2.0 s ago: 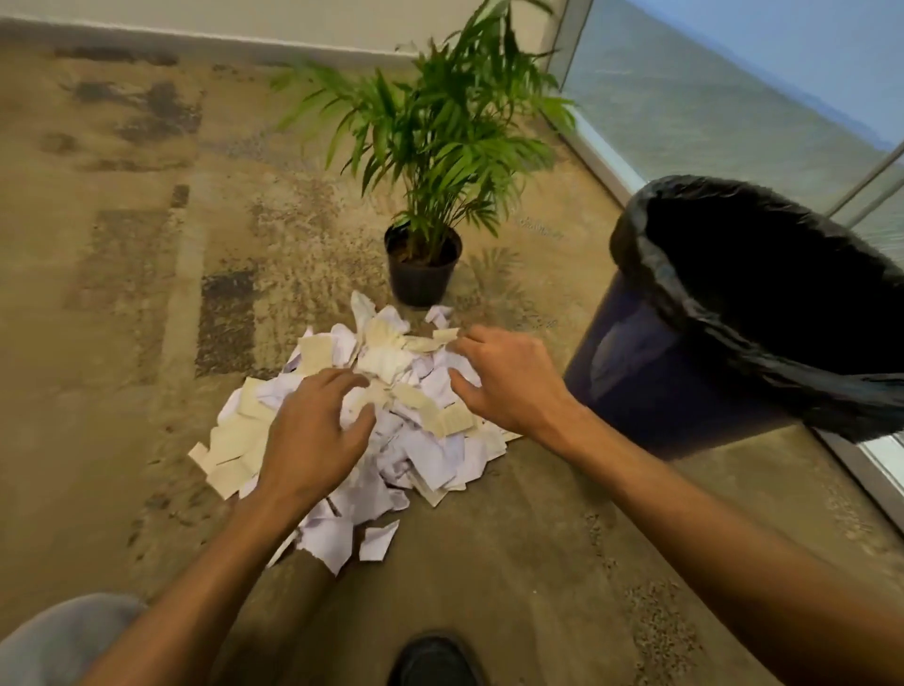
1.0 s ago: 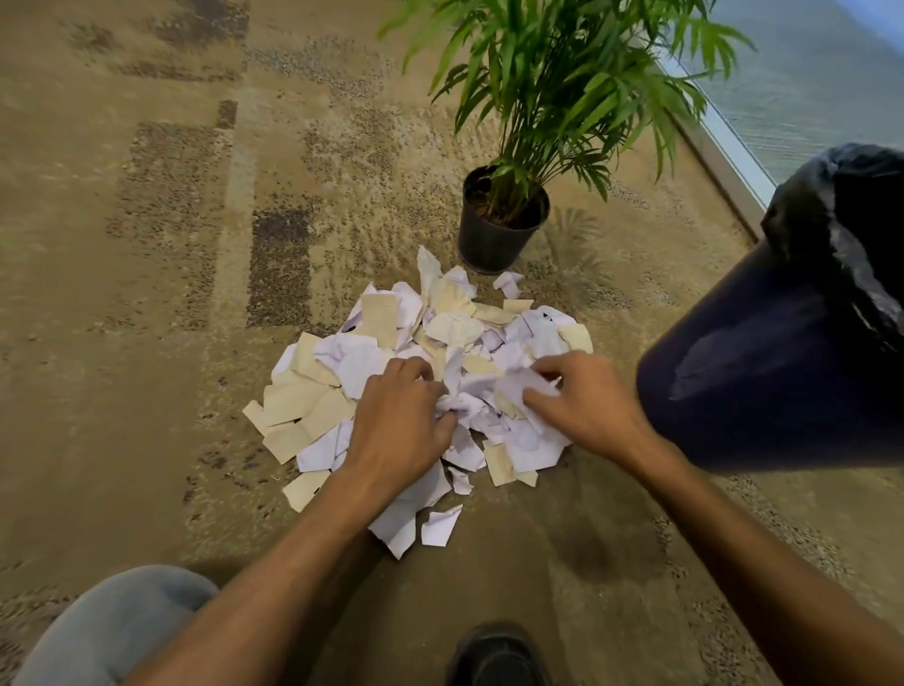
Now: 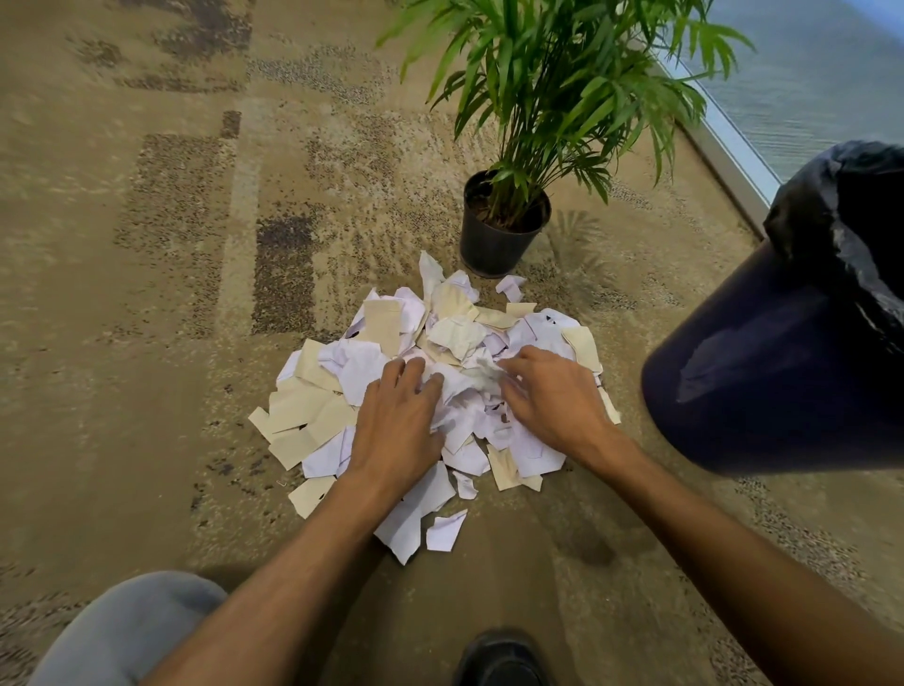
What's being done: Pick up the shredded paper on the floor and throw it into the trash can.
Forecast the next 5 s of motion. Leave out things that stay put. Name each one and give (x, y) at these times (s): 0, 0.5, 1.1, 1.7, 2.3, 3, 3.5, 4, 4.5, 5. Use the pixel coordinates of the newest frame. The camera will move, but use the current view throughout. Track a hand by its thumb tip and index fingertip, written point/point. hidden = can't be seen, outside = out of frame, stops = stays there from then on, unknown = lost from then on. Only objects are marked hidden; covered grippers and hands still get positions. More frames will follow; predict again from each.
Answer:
handful of torn paper scraps: (466, 389) (448, 385) (450, 372) (434, 390) (455, 368) (662, 272) outside (895, 352) hidden hidden
left hand: (435, 431)/(432, 389) (411, 388)/(403, 396) (405, 380)/(391, 392) (406, 388)/(389, 403) (417, 378)/(388, 398) (627, 269)/(603, 264) outside outside/(898, 309) (761, 269)/(753, 241) (519, 390)/(498, 368)
right hand: (505, 372)/(501, 364) (472, 398)/(488, 382) (496, 370)/(495, 378) (421, 464)/(457, 387) (491, 379)/(505, 380) (731, 270)/(743, 255) outside outside (840, 257)/(815, 235) (568, 363)/(590, 329)

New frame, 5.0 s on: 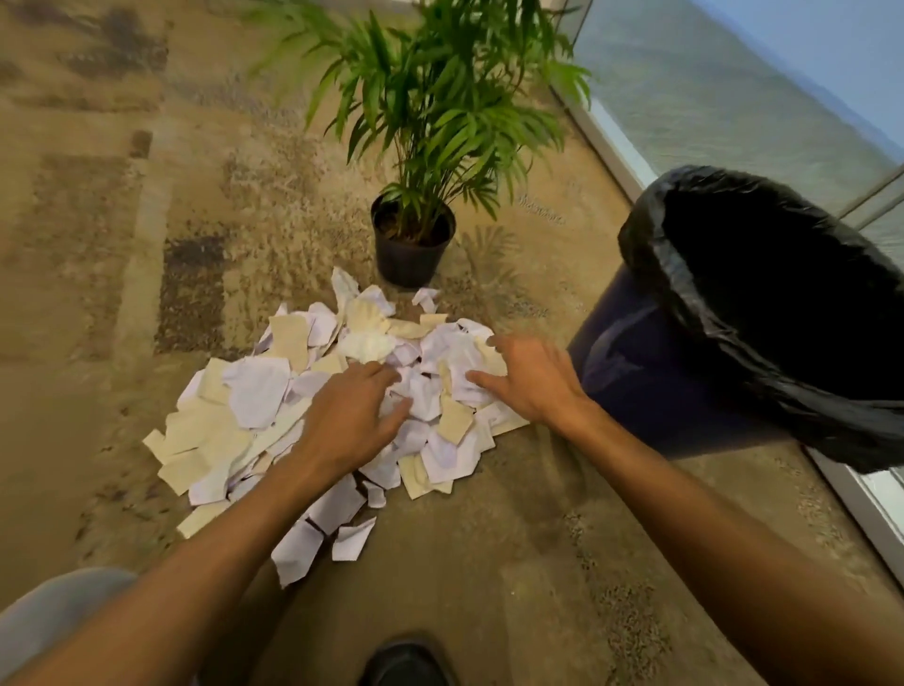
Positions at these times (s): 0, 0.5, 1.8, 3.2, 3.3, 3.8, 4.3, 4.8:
handful of torn paper scraps: (441, 379) (450, 382) (438, 374) (458, 389) (458, 388) (449, 355) (609, 239) (772, 305)
left hand: (415, 398)/(401, 380) (448, 419)/(435, 382) (387, 396)/(373, 397) (451, 424)/(444, 417) (447, 420)/(437, 421) (421, 366)/(401, 376) (558, 239)/(541, 224) (737, 283)/(744, 274)
right hand: (465, 370)/(490, 338) (446, 387)/(473, 351) (488, 349)/(490, 363) (476, 409)/(476, 365) (469, 403)/(476, 368) (493, 350)/(494, 351) (657, 225)/(658, 208) (776, 318)/(784, 308)

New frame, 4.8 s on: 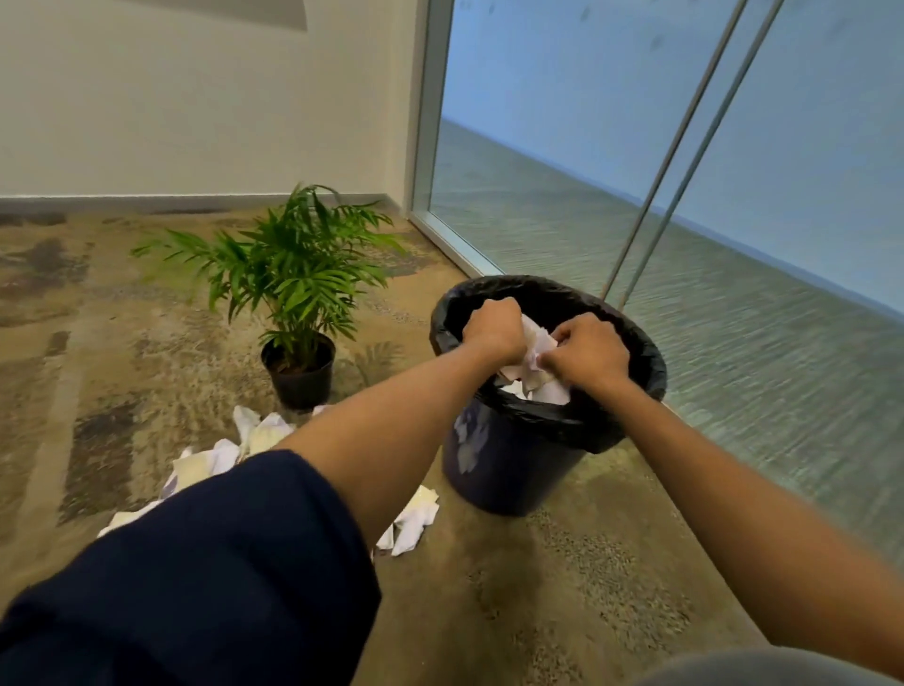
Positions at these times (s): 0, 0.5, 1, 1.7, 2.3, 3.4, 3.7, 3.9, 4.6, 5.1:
handful of torn paper scraps: hidden hidden hidden (224, 495) (221, 499) (191, 496) (211, 473) (222, 451) (467, 294) (530, 379)
left hand: (511, 347)/(511, 340) (517, 344)/(503, 343) (221, 485)/(214, 469) (206, 537)/(185, 530) (192, 556)/(150, 516) (140, 534)/(130, 536) (165, 495)/(155, 478) (172, 456)/(146, 440) (442, 269)/(436, 276) (521, 367)/(512, 360)
right hand: (544, 363)/(548, 356) (512, 319)/(506, 295) (325, 426)/(319, 412) (267, 481)/(258, 461) (269, 480)/(258, 467) (233, 488)/(230, 482) (243, 457)/(248, 456) (255, 437)/(269, 437) (504, 288)/(517, 305) (535, 370)/(540, 361)

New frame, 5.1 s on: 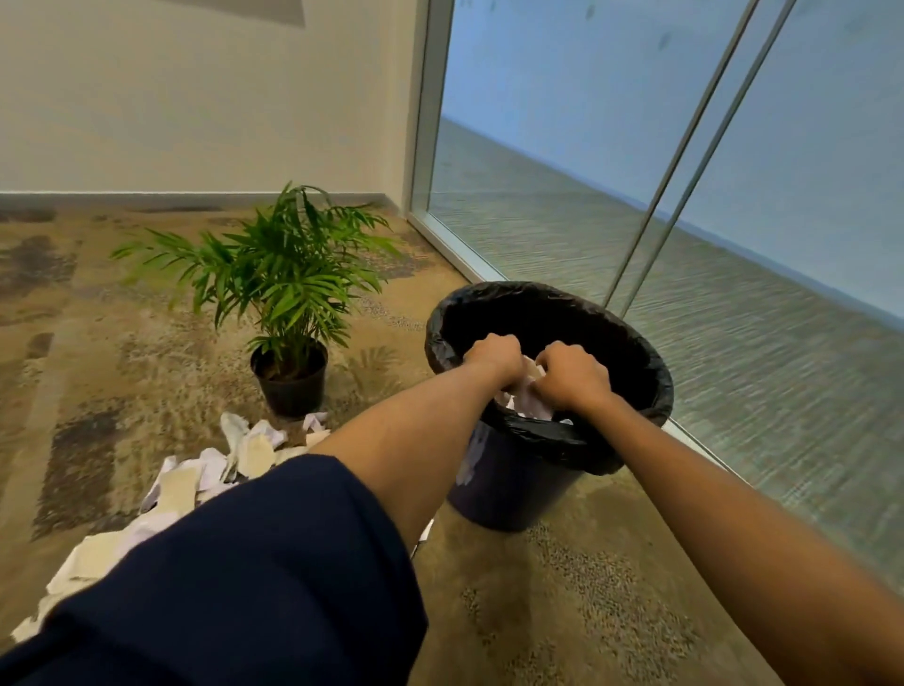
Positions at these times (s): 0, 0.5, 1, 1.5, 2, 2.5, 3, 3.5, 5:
handful of torn paper scraps: hidden hidden hidden (240, 519) (234, 496) (243, 492) (249, 476) (247, 481) (405, 315)
left hand: (517, 377)/(508, 370) (479, 329)/(475, 335) (208, 481)/(210, 475) (236, 479)/(213, 522) (206, 500)/(195, 520) (231, 506)/(211, 495) (227, 492)/(222, 487) (222, 509)/(228, 492) (382, 326)/(376, 341)
right hand: (532, 380)/(537, 370) (490, 313)/(481, 309) (286, 451)/(282, 438) (225, 579)/(260, 539) (284, 479)/(283, 488) (266, 474)/(288, 456) (289, 423)/(298, 430) (265, 475)/(280, 463) (422, 294)/(424, 309)

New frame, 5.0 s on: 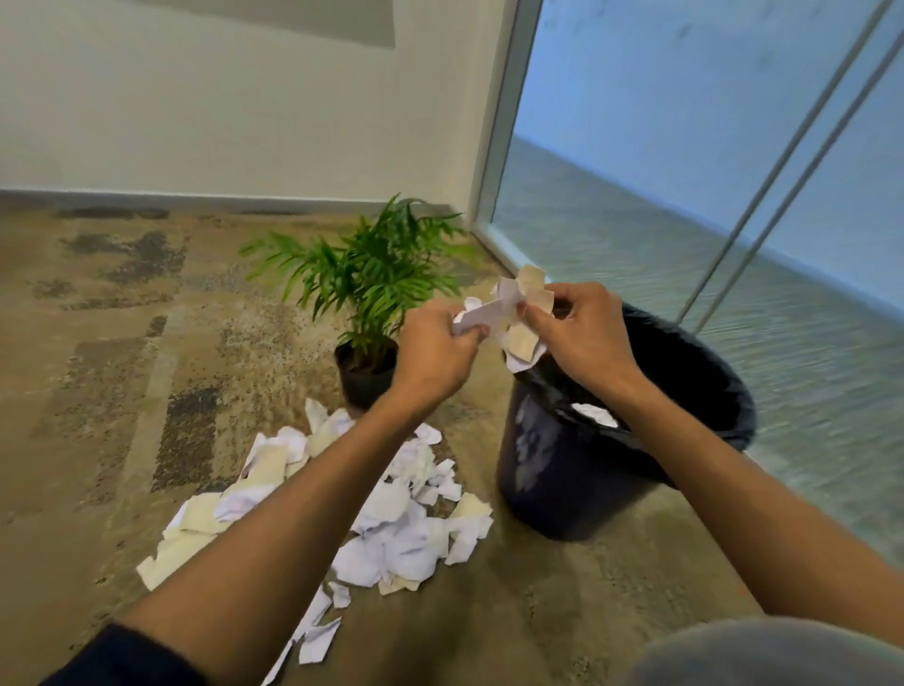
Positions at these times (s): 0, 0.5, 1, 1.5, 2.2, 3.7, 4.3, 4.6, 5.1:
handful of torn paper scraps: (511, 317) (622, 381) (610, 409) (610, 409) hidden hidden hidden hidden hidden
handful of torn paper scraps: hidden hidden hidden hidden (269, 553) (268, 491) (217, 503) (224, 505) (239, 473)
left hand: (482, 326)/(475, 339) (594, 379)/(598, 368) (609, 368)/(605, 357) (366, 410)/(372, 400) (262, 583)/(239, 525) (260, 543)/(258, 546) (175, 505)/(180, 474) (237, 541)/(205, 490) (196, 512)/(195, 510)
right hand: (523, 299)/(522, 314) (618, 379)/(627, 380) (624, 346)/(616, 335) (405, 414)/(405, 403) (272, 568)/(288, 521) (284, 452)/(293, 450) (237, 507)/(253, 479) (245, 511)/(250, 487) (259, 450)/(266, 452)

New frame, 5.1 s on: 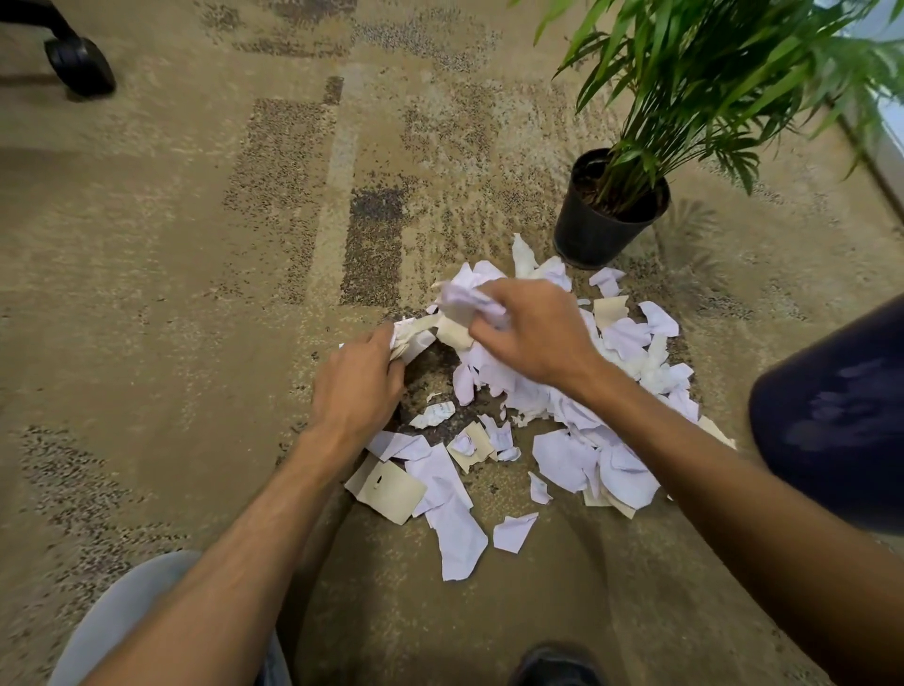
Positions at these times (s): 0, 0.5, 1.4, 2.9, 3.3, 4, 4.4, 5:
handful of torn paper scraps: (441, 322) (452, 346) (470, 322) outside outside hidden hidden hidden
left hand: (389, 354)/(387, 352) (424, 380)/(403, 344) (393, 348)/(386, 337) outside outside (879, 314)/(855, 303) (467, 516)/(433, 433) (462, 473)/(445, 426)
right hand: (471, 303)/(475, 304) (486, 350)/(500, 331) (532, 322)/(544, 338) outside outside outside (558, 482)/(546, 432) (562, 418)/(558, 419)

